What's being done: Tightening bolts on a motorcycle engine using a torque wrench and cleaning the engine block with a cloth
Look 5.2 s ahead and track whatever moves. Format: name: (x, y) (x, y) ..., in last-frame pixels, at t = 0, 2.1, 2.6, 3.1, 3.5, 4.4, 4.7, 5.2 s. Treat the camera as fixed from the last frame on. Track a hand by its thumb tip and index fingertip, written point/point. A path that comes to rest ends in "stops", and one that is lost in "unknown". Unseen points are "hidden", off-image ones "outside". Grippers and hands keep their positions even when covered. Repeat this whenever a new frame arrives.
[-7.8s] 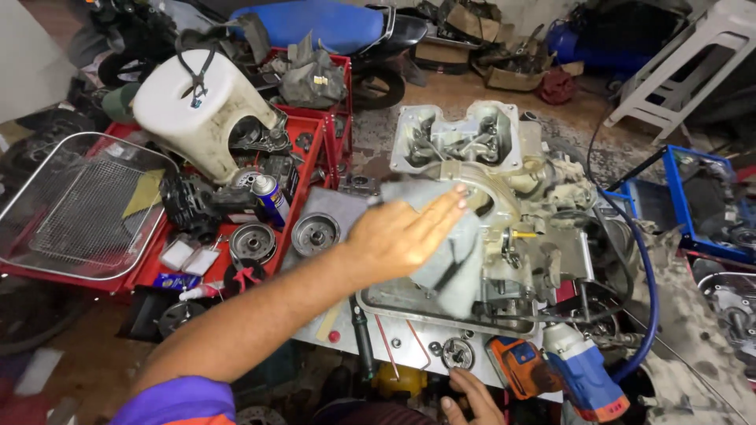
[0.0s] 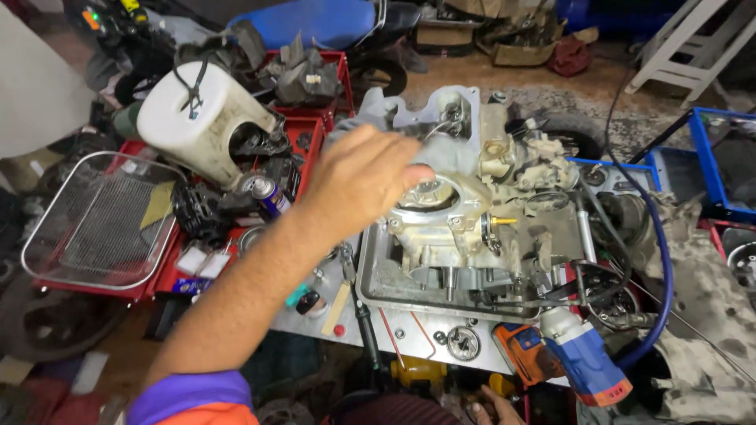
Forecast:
grey cleaning cloth: (435, 153) (366, 193) (387, 219) (387, 224) (427, 233) (445, 250) (400, 314) (399, 362)
left hand: (430, 171)/(421, 149) (371, 196)/(351, 195) (361, 195)/(343, 184) (377, 218)/(366, 221) (424, 231)/(414, 226) (436, 224)/(425, 226) (380, 289)/(376, 305) (402, 385)/(389, 388)

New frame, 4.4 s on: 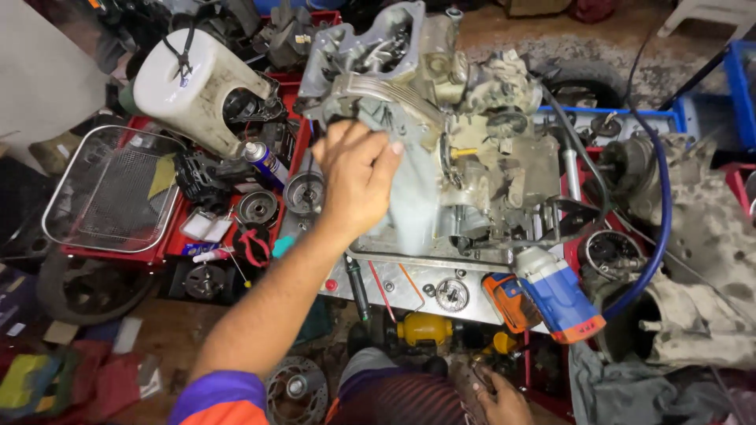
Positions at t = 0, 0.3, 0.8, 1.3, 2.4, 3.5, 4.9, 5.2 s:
grey cleaning cloth: (409, 179) (373, 248) (382, 300) (243, 237) (183, 264) stops
torque wrench with black and green handle: (352, 269) (352, 269) (352, 269) (345, 256) (358, 277) (327, 302) (326, 271) (329, 274)
left hand: (395, 151)/(389, 157) (350, 223)/(348, 240) (380, 319)/(371, 324) (233, 263)/(237, 265) (250, 237)/(249, 225) (262, 245)/(300, 261) (234, 217)/(272, 232) (233, 223)/(274, 238)
right hand: (476, 386)/(484, 370) (466, 374)/(471, 353) (378, 315)/(390, 277) (338, 323)/(348, 295) (342, 325)/(361, 311) (430, 391)/(428, 349) (399, 357)/(415, 314) (411, 356)/(416, 318)

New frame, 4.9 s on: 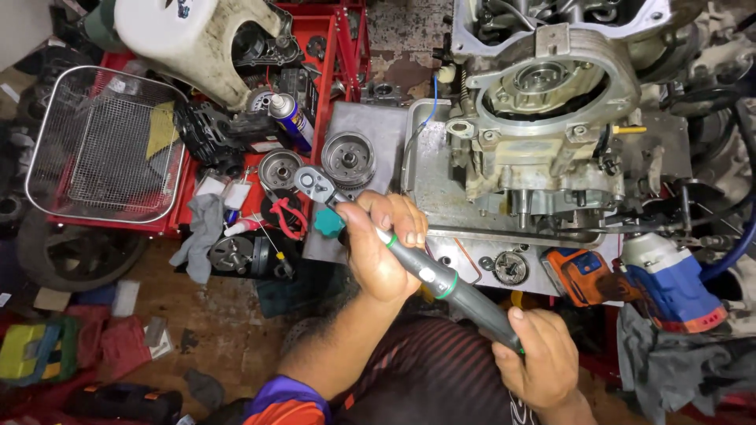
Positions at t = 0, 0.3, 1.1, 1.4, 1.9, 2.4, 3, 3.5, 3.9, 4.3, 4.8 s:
torque wrench with black and green handle: (408, 257) (414, 262) (412, 268) (411, 272) (407, 271) (414, 276) (409, 281) (412, 273) (419, 269) stops
left hand: (343, 211)/(385, 227) (350, 222)/(394, 238) (343, 228)/(390, 241) (345, 237)/(393, 250) (338, 231)/(390, 246) (350, 240)/(401, 254) (345, 255)/(398, 264) (351, 245)/(403, 255) (361, 235)/(411, 249) (365, 234)/(415, 248) (371, 233)/(420, 247)
right hand: (501, 351)/(514, 305) (518, 352)/(511, 307) (529, 360)/(504, 313) (530, 336)/(493, 317) (516, 360)/(511, 320) (521, 353)/(501, 318) (525, 357)/(509, 313) (519, 344)/(503, 309) (520, 350)/(508, 308) (512, 354)/(502, 312) (516, 352)/(503, 311)

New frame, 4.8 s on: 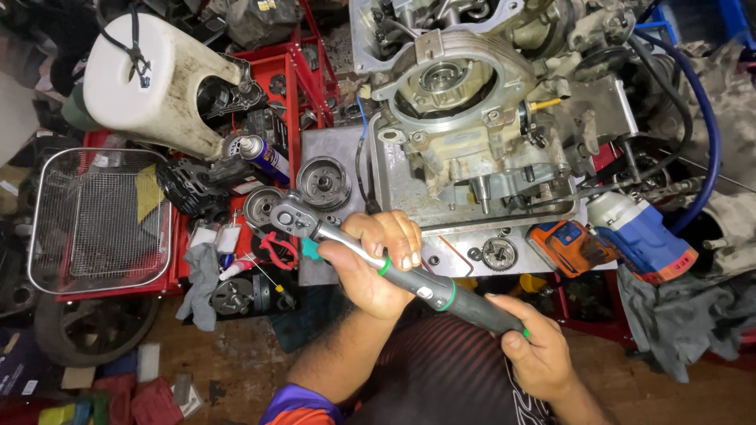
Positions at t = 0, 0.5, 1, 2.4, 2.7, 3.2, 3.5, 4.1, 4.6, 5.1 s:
torque wrench with black and green handle: (398, 274) (401, 275) (402, 273) (467, 231) (705, 81) outside outside outside outside outside
left hand: (326, 252)/(379, 255) (334, 253)/(385, 258) (337, 247)/(387, 253) (439, 221)/(470, 232) (540, 172)/(572, 118) (629, 163)/(652, 142) (653, 183)/(691, 133) (596, 159)/(595, 139) (595, 154)/(596, 151) (609, 159)/(604, 161)
right hand: (510, 337)/(493, 299) (518, 333)/(489, 308) (520, 333)/(491, 306) (529, 263)/(533, 235) (682, 153)/(748, 104) outside outside outside outside outside

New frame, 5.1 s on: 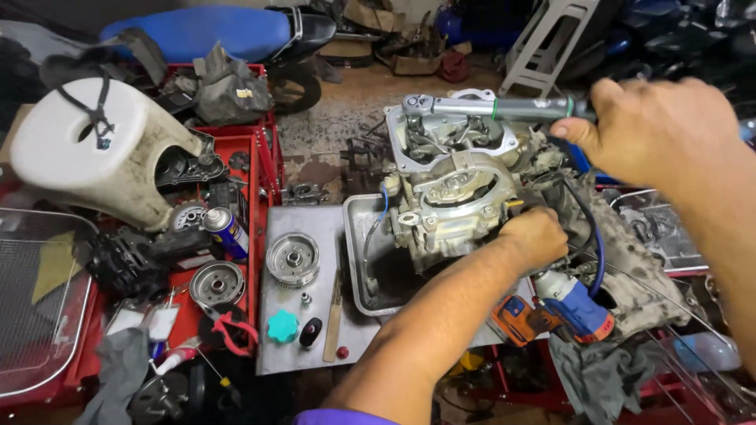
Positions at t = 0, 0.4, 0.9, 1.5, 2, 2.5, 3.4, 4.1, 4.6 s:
torque wrench with black and green handle: (502, 109) (504, 127) (507, 118) (592, 119) (543, 83) (591, 129) (582, 115) (595, 166) (584, 194)
right hand: (553, 128)/(624, 123) (549, 150)/(625, 152) (549, 151)/(630, 134) (645, 137)/(709, 118) (602, 66)/(610, 33) (676, 138)/(708, 120) (658, 101)/(670, 75) (706, 202)/(727, 200) (687, 243)/(719, 266)

